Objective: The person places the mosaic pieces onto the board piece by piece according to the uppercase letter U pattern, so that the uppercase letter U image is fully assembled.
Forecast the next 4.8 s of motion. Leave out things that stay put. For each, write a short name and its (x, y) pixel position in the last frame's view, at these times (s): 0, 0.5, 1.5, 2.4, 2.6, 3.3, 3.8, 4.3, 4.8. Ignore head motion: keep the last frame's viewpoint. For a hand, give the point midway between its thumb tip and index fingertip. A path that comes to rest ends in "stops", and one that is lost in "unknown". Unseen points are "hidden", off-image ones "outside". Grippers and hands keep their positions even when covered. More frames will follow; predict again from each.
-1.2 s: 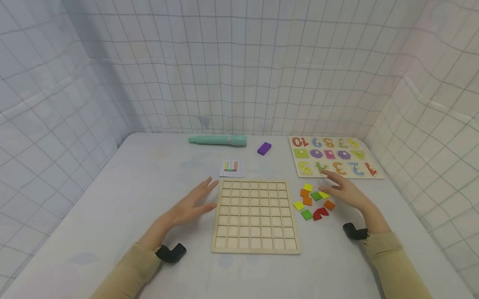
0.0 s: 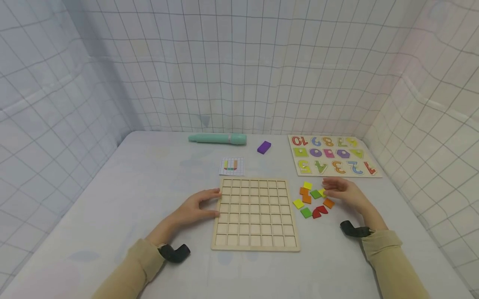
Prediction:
yellow square tile: (323, 193) (323, 192) (323, 192) (323, 192) (323, 191) (311, 177) (266, 171) (239, 176) (235, 185)
right hand: (315, 186) (316, 190) (315, 190) (315, 191) (316, 191) (303, 178) (259, 170) (233, 177) (226, 185)

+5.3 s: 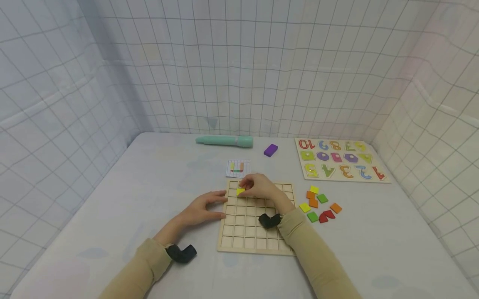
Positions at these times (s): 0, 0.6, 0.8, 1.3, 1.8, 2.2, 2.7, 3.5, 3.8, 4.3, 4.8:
right hand: (231, 191) (232, 193) (232, 192) (234, 192) (257, 181) (281, 176) (299, 173) (306, 178) (306, 182) (307, 186) (307, 188)

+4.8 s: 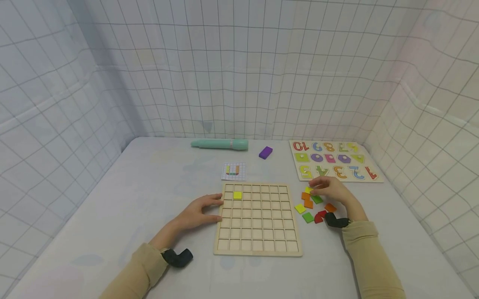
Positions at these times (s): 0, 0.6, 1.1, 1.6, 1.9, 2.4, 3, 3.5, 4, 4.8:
yellow square tile: (308, 190) (308, 190) (309, 190) (309, 190) (308, 189) (294, 181) (255, 180) (239, 192) (237, 200) (237, 202)
right hand: (302, 189) (302, 189) (302, 190) (301, 191) (300, 189) (286, 181) (249, 182) (232, 192) (230, 199) (229, 203)

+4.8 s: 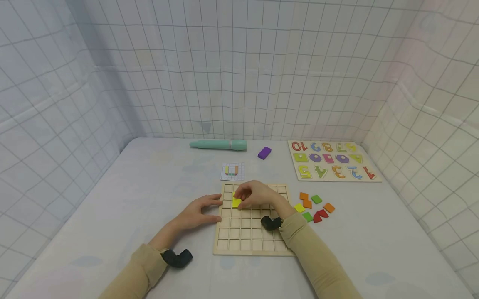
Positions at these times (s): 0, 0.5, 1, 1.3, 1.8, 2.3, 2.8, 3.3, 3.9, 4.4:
right hand: (228, 203) (228, 203) (230, 199) (237, 192) (268, 186) (287, 201) (292, 207) stops

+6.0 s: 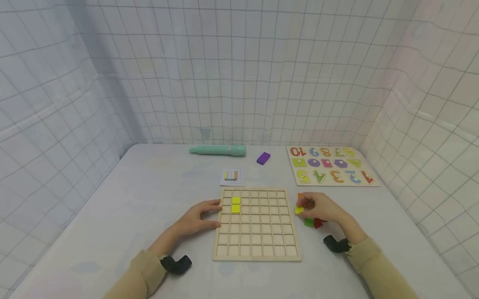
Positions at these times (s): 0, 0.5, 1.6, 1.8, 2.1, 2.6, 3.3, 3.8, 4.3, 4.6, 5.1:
yellow square tile: (299, 210) (280, 201) (234, 214) (234, 216) stops
right hand: (291, 211) (270, 202) (225, 214) (225, 216) (225, 218) (226, 219) (226, 219) (226, 219) (226, 219) (227, 218) (247, 207)

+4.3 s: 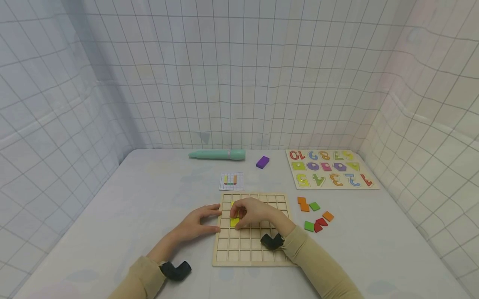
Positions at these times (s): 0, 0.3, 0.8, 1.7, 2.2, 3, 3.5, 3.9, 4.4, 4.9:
right hand: (226, 223) (227, 222) (246, 210) (296, 210) (306, 214) (312, 219) (313, 222) (314, 221) (313, 220) (308, 217)

